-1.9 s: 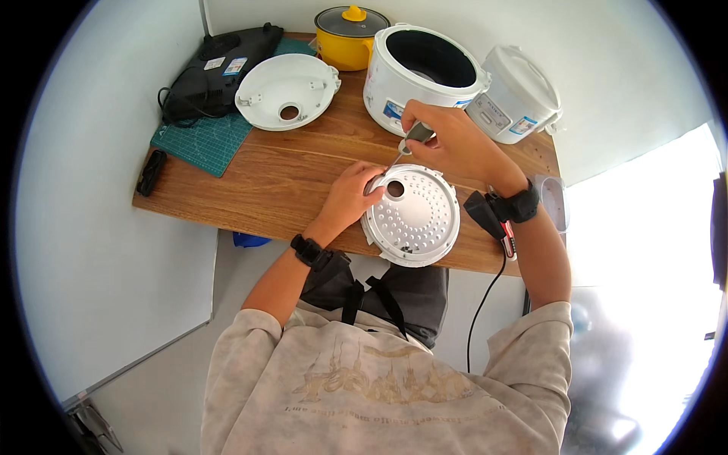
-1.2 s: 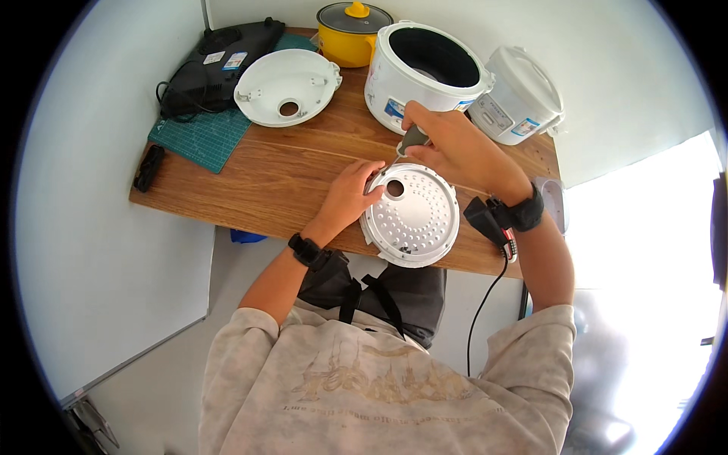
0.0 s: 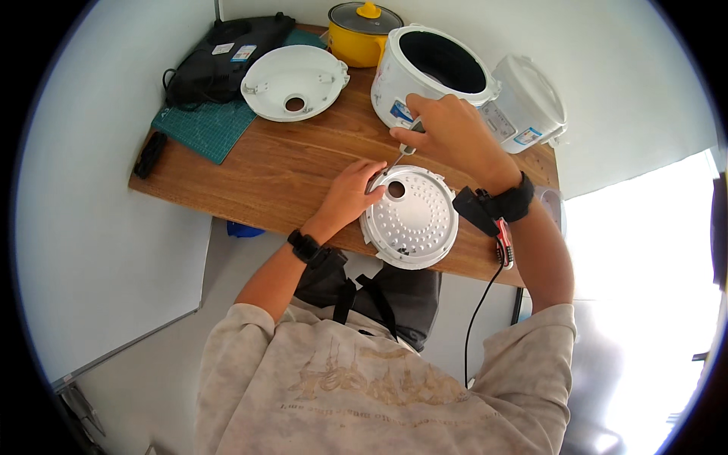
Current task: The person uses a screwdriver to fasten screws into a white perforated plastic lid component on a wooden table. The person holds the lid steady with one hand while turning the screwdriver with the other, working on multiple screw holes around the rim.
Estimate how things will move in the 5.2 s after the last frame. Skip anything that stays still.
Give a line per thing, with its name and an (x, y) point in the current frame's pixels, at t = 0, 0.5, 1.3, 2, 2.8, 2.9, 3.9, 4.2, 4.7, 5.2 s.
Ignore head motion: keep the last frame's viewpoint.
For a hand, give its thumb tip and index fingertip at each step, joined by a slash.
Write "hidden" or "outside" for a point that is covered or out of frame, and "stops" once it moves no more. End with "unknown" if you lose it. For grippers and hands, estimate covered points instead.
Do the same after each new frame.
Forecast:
right hand: (401, 135)/(418, 119) (410, 147)/(412, 125) (409, 148)/(413, 129) (402, 142)/(410, 115) (406, 141)/(420, 119) (406, 143)/(419, 120) (413, 149)/(409, 126) (418, 147)/(420, 125) (403, 138)/(419, 123) (403, 134)/(419, 121)

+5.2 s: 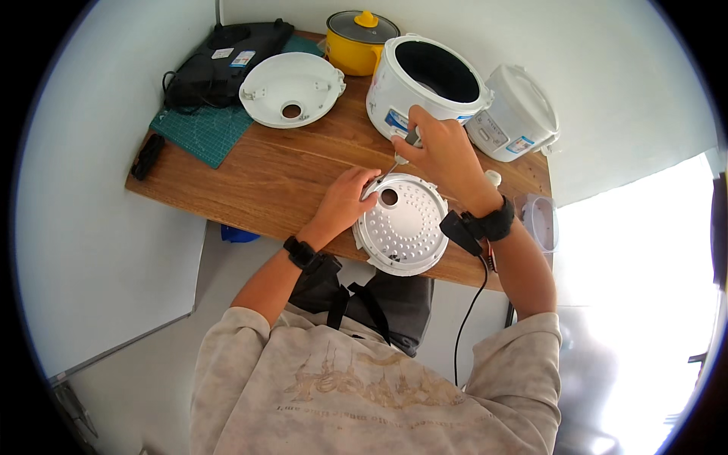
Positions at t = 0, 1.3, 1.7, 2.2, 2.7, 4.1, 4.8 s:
gray-handled screwdriver: (404, 151) (400, 151) (406, 151) (443, 168) (484, 238) (478, 259) (473, 272)
left hand: (376, 195)/(377, 173) (375, 194)/(377, 176) (375, 194)/(378, 175) (377, 194)/(379, 175) (392, 250)/(394, 247) (395, 237)/(398, 230) (389, 232)/(382, 219)
right hand: (396, 143)/(412, 130) (402, 155)/(403, 131) (402, 146)/(417, 129) (448, 165)/(466, 156) (495, 236)/(508, 235) (489, 260)/(501, 260) (485, 283)/(506, 274)

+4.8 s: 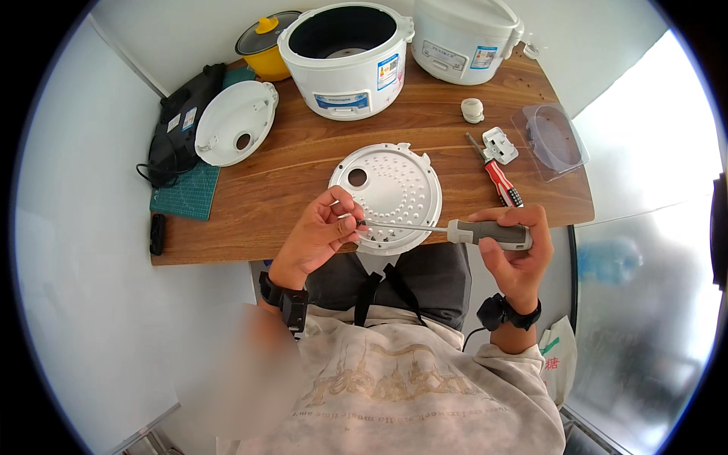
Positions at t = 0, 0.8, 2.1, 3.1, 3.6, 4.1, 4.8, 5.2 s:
gray-handled screwdriver: (458, 232) (457, 233) (452, 238) (451, 228) (450, 226) (425, 185) (351, 187) (351, 187)
small black screw: (362, 223) (360, 216) (359, 212) (357, 213) (353, 215) (336, 191) (315, 218) (315, 219)
left hand: (353, 219)/(345, 208) (352, 220)/(338, 208) (353, 215)/(338, 207) (355, 222)/(338, 216) (353, 223)/(334, 211) (331, 211)/(323, 194) (356, 232)/(347, 204) (357, 232)/(349, 208)
right hand: (478, 241)/(504, 221) (477, 237)/(500, 224) (461, 248)/(491, 235) (472, 224)/(491, 218) (471, 223)/(490, 214) (442, 193)/(468, 165) (356, 185)/(360, 149) (356, 184)/(360, 148)

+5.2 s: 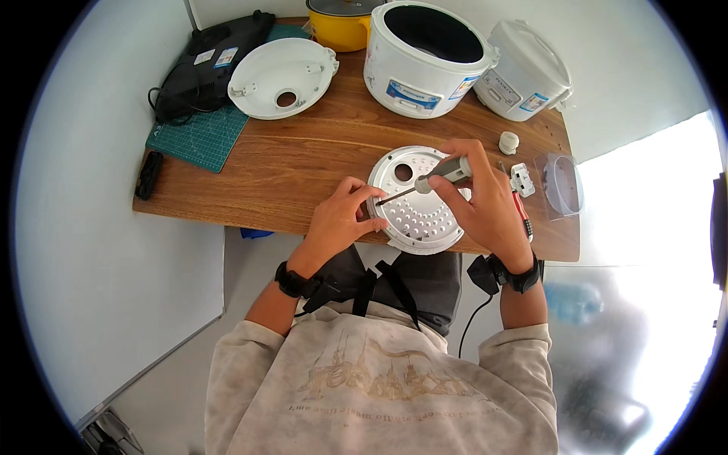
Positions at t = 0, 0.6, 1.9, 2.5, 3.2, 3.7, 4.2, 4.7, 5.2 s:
gray-handled screwdriver: (425, 183) (422, 185) (423, 182) (418, 185) (407, 190) (402, 189) (406, 186) (410, 185) (403, 184)
left hand: (387, 225)/(382, 199) (388, 226)/(382, 199) (387, 226)/(383, 199) (379, 209)/(382, 196) (374, 206)/(378, 199) stops
right hand: (432, 181)/(445, 151) (428, 182)/(442, 151) (428, 180)/(441, 151) (424, 190)/(430, 157) (418, 200)/(409, 170) (414, 202)/(399, 172) (421, 195)/(409, 165) (424, 195)/(414, 163) (416, 194)/(403, 161)

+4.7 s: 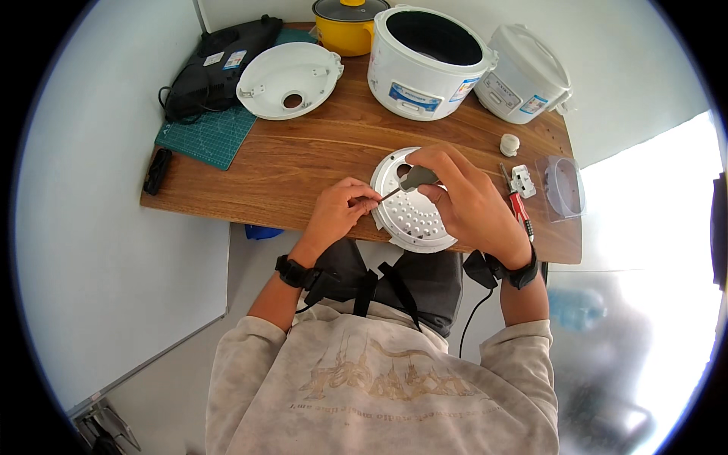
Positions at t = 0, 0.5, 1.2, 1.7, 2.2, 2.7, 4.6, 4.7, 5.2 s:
gray-handled screwdriver: (409, 181) (403, 180) (394, 182) (399, 179) (404, 178) (402, 178) (394, 183) (401, 179) (403, 179)
right hand: (424, 190)/(413, 159) (416, 190)/(403, 157) (417, 195)/(398, 166) (395, 191)/(407, 154) (398, 182)/(413, 157) (397, 183)/(409, 154) (406, 192)/(394, 173) (411, 188)/(405, 165) (412, 186)/(408, 164)

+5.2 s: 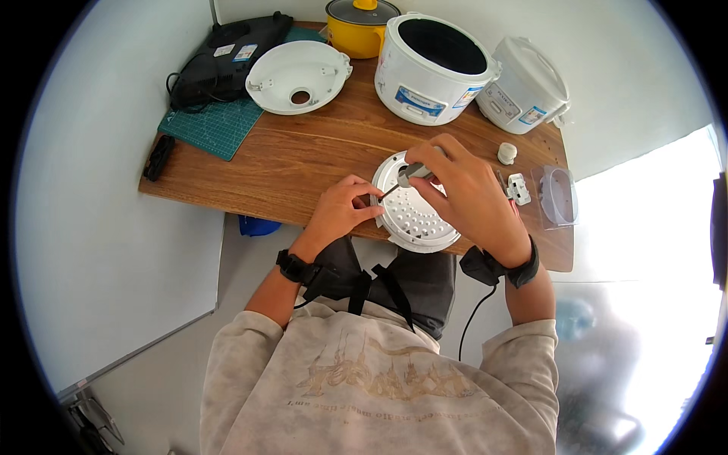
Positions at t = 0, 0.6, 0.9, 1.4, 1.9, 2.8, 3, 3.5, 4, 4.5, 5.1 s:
right hand: (416, 184)/(413, 162) (413, 187)/(404, 163) (404, 183)/(400, 157) (386, 172)/(419, 162) (409, 184)/(412, 157) (417, 179)/(417, 159) (424, 177)/(419, 157) (430, 173)/(435, 158) (425, 170)/(442, 159) (419, 170)/(434, 160) (409, 182)/(398, 159)

